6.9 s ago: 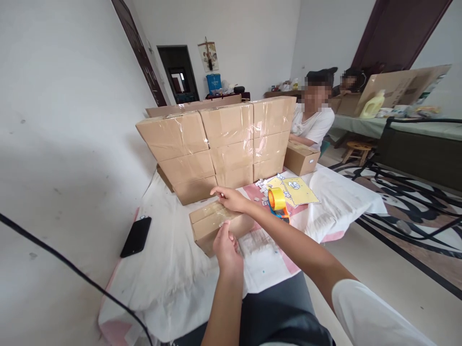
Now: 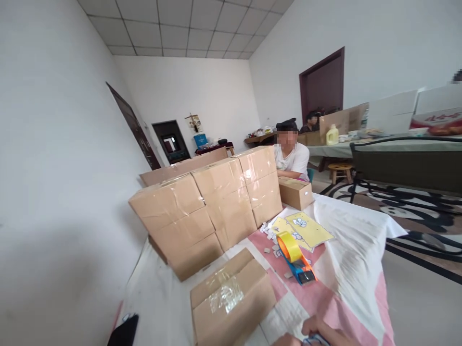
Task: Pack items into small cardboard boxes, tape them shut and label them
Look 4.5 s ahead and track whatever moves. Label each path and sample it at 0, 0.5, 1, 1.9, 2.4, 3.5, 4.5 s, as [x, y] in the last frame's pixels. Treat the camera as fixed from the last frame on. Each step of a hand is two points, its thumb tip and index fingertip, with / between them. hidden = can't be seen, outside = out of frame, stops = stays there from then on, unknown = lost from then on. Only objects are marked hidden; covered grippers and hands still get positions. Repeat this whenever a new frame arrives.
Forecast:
small white and blue label: hidden hidden [270, 310] [262, 300] [278, 279] [263, 267] [265, 267]

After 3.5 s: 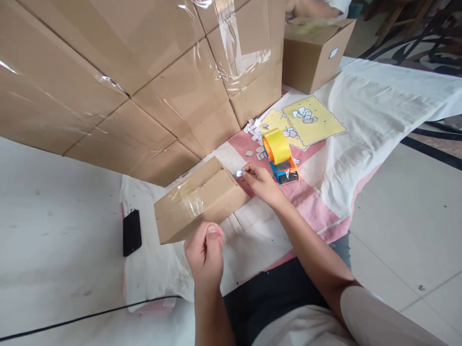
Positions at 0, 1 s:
left hand: [210, 227]/[222, 240] [227, 223]/[236, 226]

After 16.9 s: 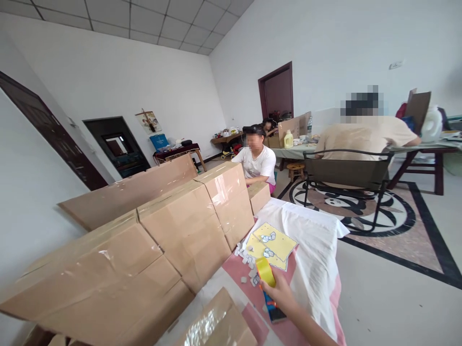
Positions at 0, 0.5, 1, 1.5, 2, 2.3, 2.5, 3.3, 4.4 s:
orange and blue tape dispenser with yellow roll: [269, 285] [270, 286] [273, 290] [271, 291] [271, 290] [271, 291] [271, 290] [270, 290] outside
right hand: [261, 280]/[262, 277] [262, 282]/[260, 276] [264, 286]/[262, 278] [262, 287]/[261, 281] [263, 287]/[261, 278] [263, 288]/[263, 281] [262, 288]/[262, 281] [262, 288]/[264, 282] outside/[283, 329]

